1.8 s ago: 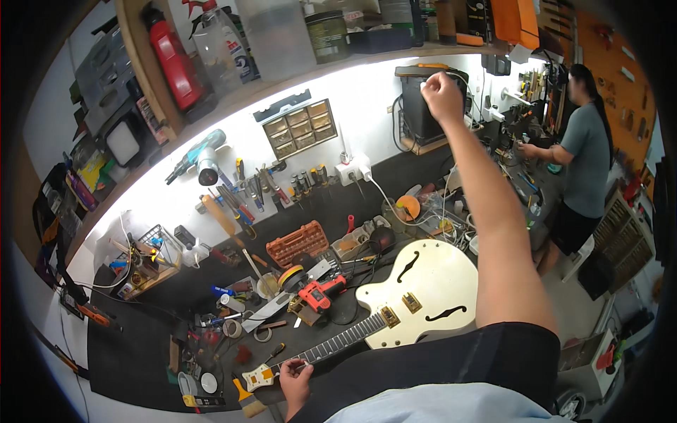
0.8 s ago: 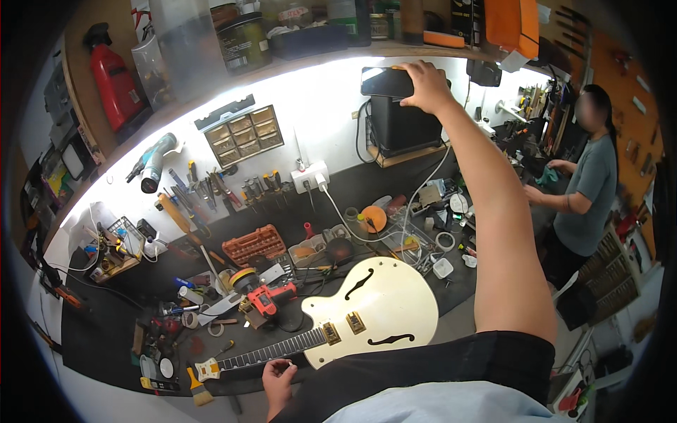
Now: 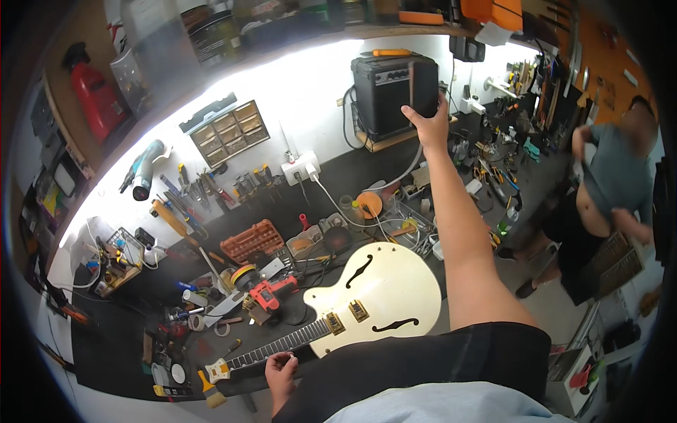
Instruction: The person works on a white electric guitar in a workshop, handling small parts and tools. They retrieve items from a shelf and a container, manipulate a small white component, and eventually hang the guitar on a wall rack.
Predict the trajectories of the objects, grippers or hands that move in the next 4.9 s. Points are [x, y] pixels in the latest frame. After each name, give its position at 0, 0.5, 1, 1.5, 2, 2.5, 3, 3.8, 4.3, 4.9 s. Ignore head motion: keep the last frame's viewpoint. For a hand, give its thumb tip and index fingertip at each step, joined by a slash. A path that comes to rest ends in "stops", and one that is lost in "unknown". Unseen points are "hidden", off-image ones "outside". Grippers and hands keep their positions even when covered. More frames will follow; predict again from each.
black smartphone: [423, 88] [439, 125] [433, 125] [432, 125] [412, 85] [374, 47] [389, 46] stops
dark rectangular tool tin: [275, 32] [275, 32] [275, 32] [275, 32] [275, 32] [275, 32] [275, 32] [275, 32] [275, 32] [296, 28]
small white guitar nut: [290, 355] [286, 355] [287, 357] [286, 356] [284, 353] hidden hidden [290, 349] [284, 352] [258, 364]
left hand: [294, 359]/[286, 355] [286, 358]/[279, 353] [287, 358]/[281, 354] [288, 358]/[282, 355] [285, 356]/[280, 352] [282, 361]/[275, 360] [281, 361]/[275, 361] [297, 352]/[291, 343] [283, 358]/[279, 349] [262, 368]/[257, 358]
right hand: [404, 107]/[429, 91] [444, 124]/[437, 117] [428, 134]/[434, 116] [447, 126]/[433, 116] [430, 84]/[405, 74] [374, 37]/[376, 36] [376, 53]/[396, 56] [337, 303]/[337, 302] [295, 351]/[298, 350] [305, 31]/[358, 1]

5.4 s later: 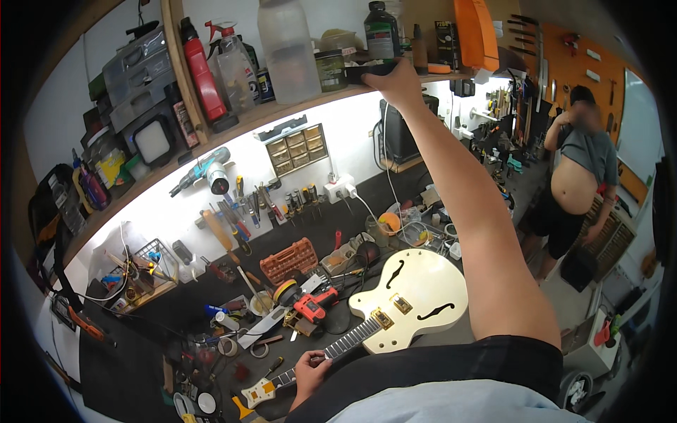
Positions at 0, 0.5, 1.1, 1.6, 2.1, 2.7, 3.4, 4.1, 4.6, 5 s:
dark rectangular tool tin: [370, 72] [374, 74] [433, 96] [437, 244] [423, 269] [404, 272] [399, 270] [419, 258] [422, 264] [416, 260]
clear plastic cup with red-lettered tape: hidden hidden [409, 57] [419, 191] [402, 224] [354, 220] [235, 84] hidden hidden hidden
crumpled stained white rag: [365, 62] [358, 64] [421, 79] [434, 238] [418, 270] [399, 275] [399, 272] [417, 258] [421, 244] [413, 228]
small white guitar nut: [326, 358] [338, 348] [345, 336] hidden hidden hidden hidden hidden hidden hidden
left hand: [329, 361]/[323, 354] [343, 350]/[336, 343] [348, 340]/[345, 331] [353, 302]/[349, 294] [382, 262]/[369, 221] [340, 223]/[327, 213] [228, 65]/[199, 66] unknown
right hand: [366, 77]/[396, 62] [379, 78]/[402, 63] [455, 110]/[471, 94] [456, 278]/[483, 250] [437, 310]/[462, 281] [422, 310]/[445, 285] [427, 302]/[445, 274] [433, 296]/[456, 269] stops

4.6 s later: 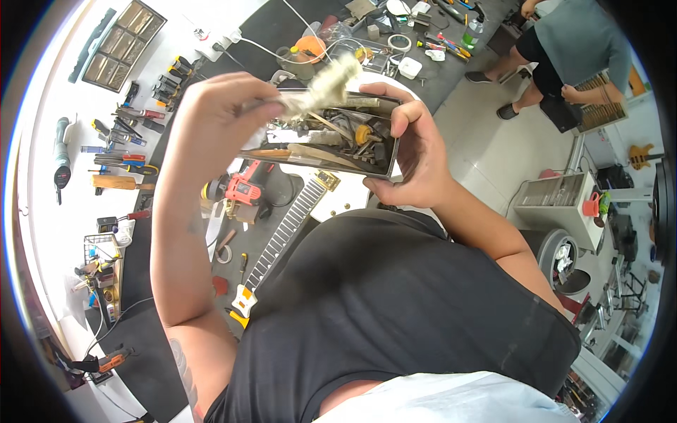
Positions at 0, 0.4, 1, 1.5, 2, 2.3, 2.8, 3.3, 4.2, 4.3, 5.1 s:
dark rectangular tool tin: [322, 133] [309, 130] [301, 133] [305, 140] [278, 34] hidden hidden hidden hidden hidden hidden
crumpled stained white rag: [319, 90] [292, 66] [289, 70] [305, 105] [253, 25] hidden hidden hidden hidden hidden hidden
left hand: [274, 112]/[275, 100] [251, 100]/[252, 90] [245, 103]/[247, 92] [251, 119]/[258, 102] [170, 141]/[167, 93] [217, 225]/[217, 207] [258, 247]/[250, 231] [283, 247]/[280, 232] [308, 232]/[307, 221] [304, 237]/[302, 226] outside
right hand: [369, 184]/[397, 132] [367, 178]/[395, 124] [362, 180]/[390, 121] [363, 189]/[392, 130] [364, 83]/[412, 19] unknown

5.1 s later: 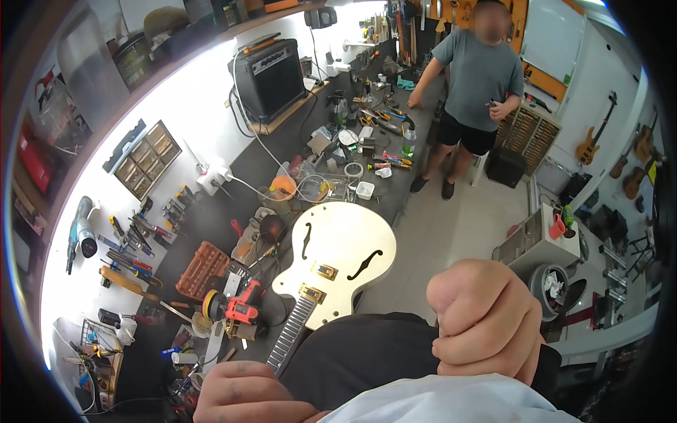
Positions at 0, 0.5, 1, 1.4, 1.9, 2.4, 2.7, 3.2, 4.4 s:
small white guitar nut: hidden hidden hidden hidden [312, 306] [332, 288] [342, 283] [344, 279] [350, 287]
left hand: outside outside [308, 328]/[308, 319] [293, 317]/[293, 314] [314, 306]/[314, 297] [330, 286]/[328, 275] [341, 283]/[336, 275] [342, 281]/[339, 274] [346, 283]/[346, 281]
right hand: [462, 368]/[466, 369] [441, 367]/[458, 364] [366, 355]/[350, 336] [513, 368]/[320, 391] [351, 328]/[325, 307] [343, 298]/[326, 276] [352, 291]/[338, 277] [354, 283]/[342, 268] [353, 281]/[348, 276]

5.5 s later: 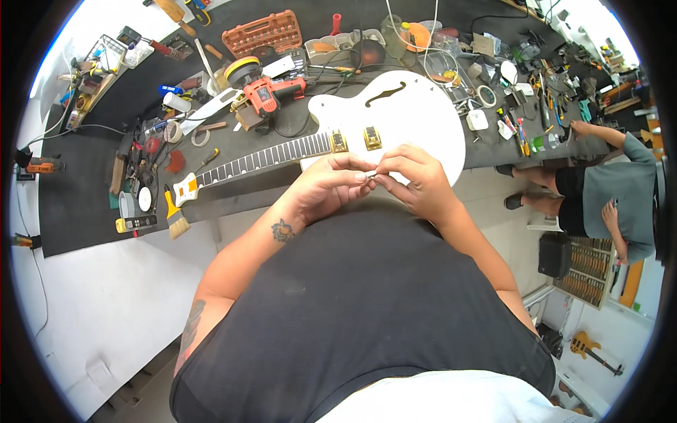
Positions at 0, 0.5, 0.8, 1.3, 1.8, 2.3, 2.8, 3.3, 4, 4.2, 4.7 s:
small white guitar nut: [371, 174] [364, 172] [360, 168] [354, 164] [355, 168] [350, 162] [330, 167] [248, 175] [206, 180] [205, 179] [188, 185]
left hand: [366, 174]/[371, 170] [359, 170]/[365, 164] [354, 169]/[360, 165] [348, 165]/[352, 161] [349, 168]/[354, 166] [346, 161]/[348, 160] [327, 163]/[329, 162] [241, 173]/[244, 172] [200, 181]/[205, 177] [199, 179]/[202, 176] [188, 185]/[189, 181]
right hand: [382, 179]/[385, 172] [374, 177]/[377, 170] [368, 175]/[372, 170] [363, 171]/[367, 166] [364, 174]/[368, 169] [357, 167]/[361, 164] [340, 170]/[341, 165] [259, 179]/[253, 173] [213, 186]/[206, 178] [214, 184]/[206, 175] [194, 189]/[187, 182]

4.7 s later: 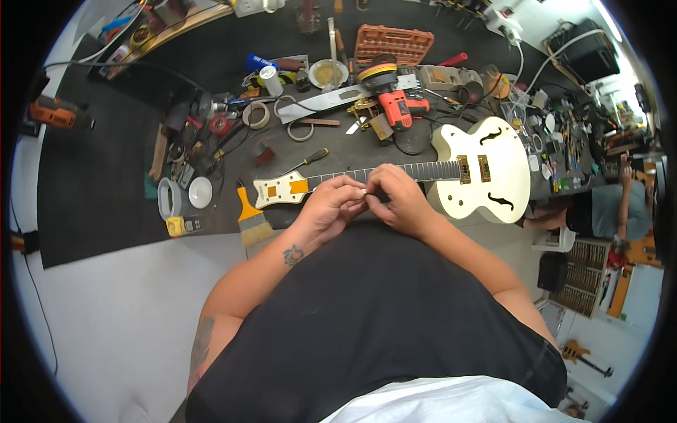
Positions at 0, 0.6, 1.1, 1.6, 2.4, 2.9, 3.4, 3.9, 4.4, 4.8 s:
small white guitar nut: [364, 191] [342, 182] [379, 182] [459, 207] [533, 268] [522, 265] [520, 266] [519, 266] [520, 266] [530, 267]
left hand: [362, 190]/[362, 186] [335, 181]/[340, 182] [370, 175]/[375, 178] [454, 199]/[456, 202] [535, 263]/[531, 264] [520, 259]/[520, 261] [516, 260]/[516, 261] [519, 262]/[518, 263] [518, 261]/[519, 261] [523, 274]/[533, 270]
right hand: [374, 197]/[376, 188] [354, 193]/[359, 183] [389, 193]/[395, 187] [462, 218]/[472, 214] [531, 272]/[539, 267] [523, 270]/[531, 266] [520, 272]/[527, 268] [518, 270]/[524, 267] [520, 272]/[525, 266] [532, 268]/[530, 263]

